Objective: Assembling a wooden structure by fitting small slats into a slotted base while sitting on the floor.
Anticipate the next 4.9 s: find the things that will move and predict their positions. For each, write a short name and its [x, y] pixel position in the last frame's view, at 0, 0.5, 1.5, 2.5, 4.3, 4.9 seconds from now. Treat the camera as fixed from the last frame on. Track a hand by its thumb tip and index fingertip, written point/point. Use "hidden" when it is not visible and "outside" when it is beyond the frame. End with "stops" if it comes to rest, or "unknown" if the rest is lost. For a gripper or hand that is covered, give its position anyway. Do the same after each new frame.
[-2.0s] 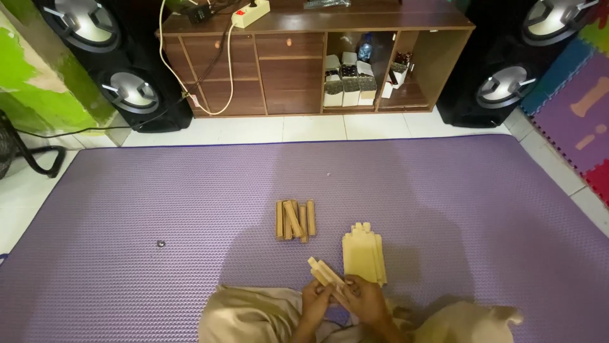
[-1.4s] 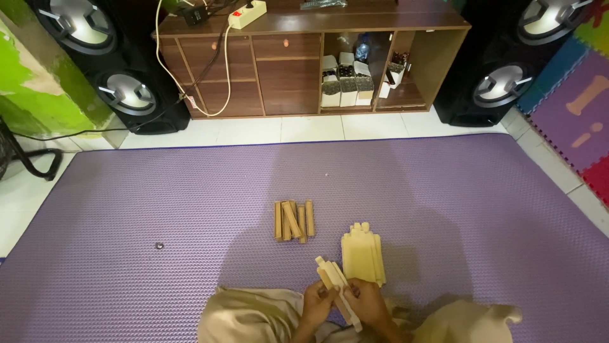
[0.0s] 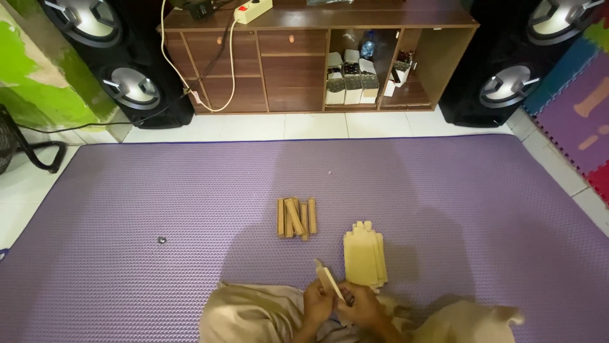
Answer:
small brown cardboard box sleeve: [332, 284] [330, 284] [336, 285] [330, 281] hidden [312, 237]
left hand: [329, 285]/[332, 290] [335, 290]/[337, 285] [338, 279]/[337, 283] [330, 287]/[334, 289] [345, 261]/[341, 275] [312, 232]/[310, 235]
right hand: [338, 301]/[331, 293] [335, 300]/[330, 291] [341, 281]/[341, 285] [335, 290]/[334, 286] [326, 307]/[323, 266] [451, 204]/[395, 171]

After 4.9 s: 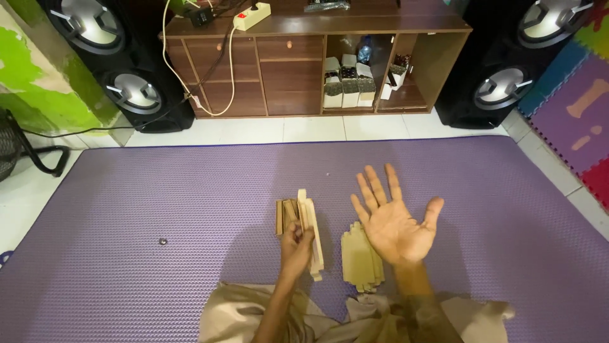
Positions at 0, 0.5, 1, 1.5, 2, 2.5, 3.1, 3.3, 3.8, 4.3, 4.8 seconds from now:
small brown cardboard box sleeve: [310, 233] [339, 216] [333, 224] [335, 292] [340, 292] [342, 288] [346, 289] [346, 289] [346, 289] [347, 289] [339, 284]
left hand: [310, 229]/[308, 232] [341, 216]/[340, 207] [332, 233]/[334, 215] [337, 290]/[346, 290] [334, 290]/[350, 292] [342, 291]/[350, 284] [347, 295]/[355, 283] [340, 296]/[350, 280] [342, 289]/[349, 290] [341, 297]/[352, 291] [337, 298]/[349, 294]
right hand: [441, 197]/[388, 167] [340, 214]/[341, 203] [338, 228]/[342, 216] [342, 291]/[338, 283] [341, 296]/[344, 295] [343, 287]/[342, 289] [352, 280]/[347, 285] [352, 283]/[351, 288] [347, 286]/[345, 289] [348, 280]/[345, 287] [336, 288]/[333, 282]

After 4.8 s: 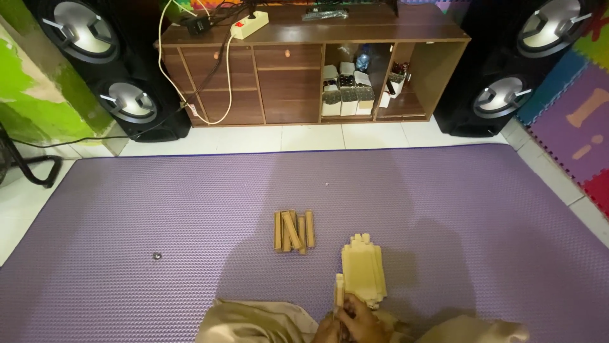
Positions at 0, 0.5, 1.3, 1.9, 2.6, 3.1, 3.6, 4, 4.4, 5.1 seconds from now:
small brown cardboard box sleeve: [340, 301] [346, 307] [347, 313] [343, 314] [318, 303] [315, 308] [321, 302] [321, 305] [335, 310] [337, 320]
left hand: [337, 316]/[349, 311] [343, 314]/[349, 310] [344, 312]/[355, 313] [346, 315]/[354, 318] [317, 292]/[323, 291] [320, 294]/[325, 309] [318, 292]/[328, 296] [325, 302]/[326, 306] [339, 298]/[345, 317] [335, 309]/[343, 314]
right hand: [337, 307]/[333, 299] [346, 305]/[341, 303] [343, 300]/[339, 300] [340, 300]/[344, 308] [328, 318]/[331, 320] [323, 328]/[320, 334] [322, 330]/[328, 339] [335, 304]/[338, 308] [339, 304]/[339, 297] [336, 313]/[334, 313]

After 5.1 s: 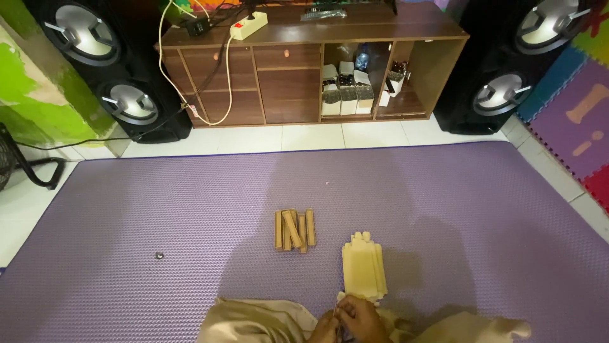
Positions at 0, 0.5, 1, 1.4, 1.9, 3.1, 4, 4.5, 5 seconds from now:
left hand: [337, 306]/[346, 311] [335, 312]/[345, 310] [338, 299]/[354, 298] [331, 300]/[346, 302] [338, 302]/[350, 305] [337, 306]/[339, 298] [334, 304]/[337, 300] [331, 303]/[338, 300] [334, 308]/[334, 292]
right hand: [339, 309]/[336, 309] [338, 309]/[333, 300] [345, 297]/[349, 289] [338, 302]/[337, 310] [340, 309]/[341, 313] [342, 303]/[344, 284] [335, 304]/[334, 302] [335, 304]/[336, 304] [336, 303]/[336, 295]

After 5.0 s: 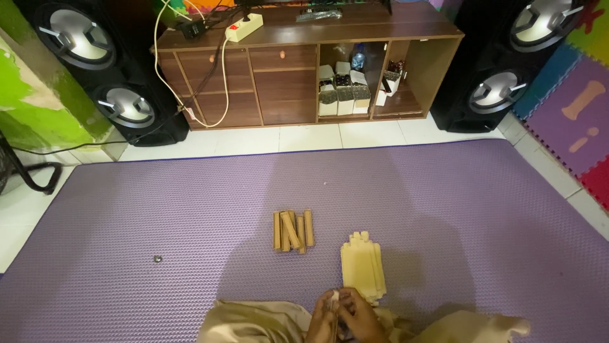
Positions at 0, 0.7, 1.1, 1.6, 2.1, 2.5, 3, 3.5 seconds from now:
small brown cardboard box sleeve: [334, 317] [335, 316] [337, 320] [354, 299] [343, 307] stops
left hand: [334, 309]/[334, 293] [336, 302]/[342, 307] [339, 308]/[352, 305] [339, 310]/[340, 307] [334, 315]/[335, 313] [345, 319]/[339, 315] [343, 322]/[342, 304] [344, 325]/[343, 302]
right hand: [336, 304]/[336, 296] [338, 305]/[336, 303] [339, 307]/[333, 302] [372, 284]/[370, 279] [353, 298]/[348, 295] [353, 295]/[351, 292] [353, 301]/[348, 303] [356, 300]/[351, 301]

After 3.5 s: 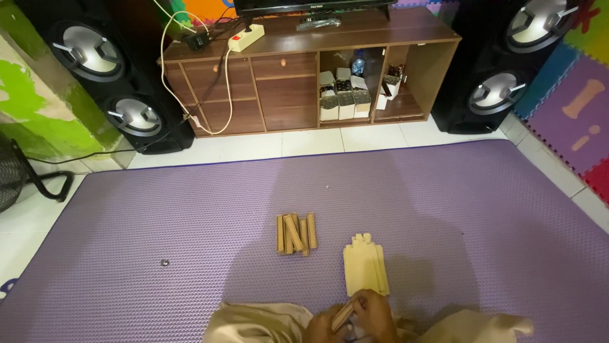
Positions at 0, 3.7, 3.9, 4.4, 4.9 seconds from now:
small brown cardboard box sleeve: [344, 313] [329, 304] [343, 305] [347, 313] [349, 316]
left hand: [345, 327]/[345, 305] [327, 304]/[337, 310] [341, 311]/[348, 313] [345, 333]/[346, 320] [357, 328]/[360, 316]
right hand: [358, 302]/[353, 303] outside/[332, 323] [358, 291]/[365, 269] [354, 299]/[352, 294] [356, 303]/[357, 309]

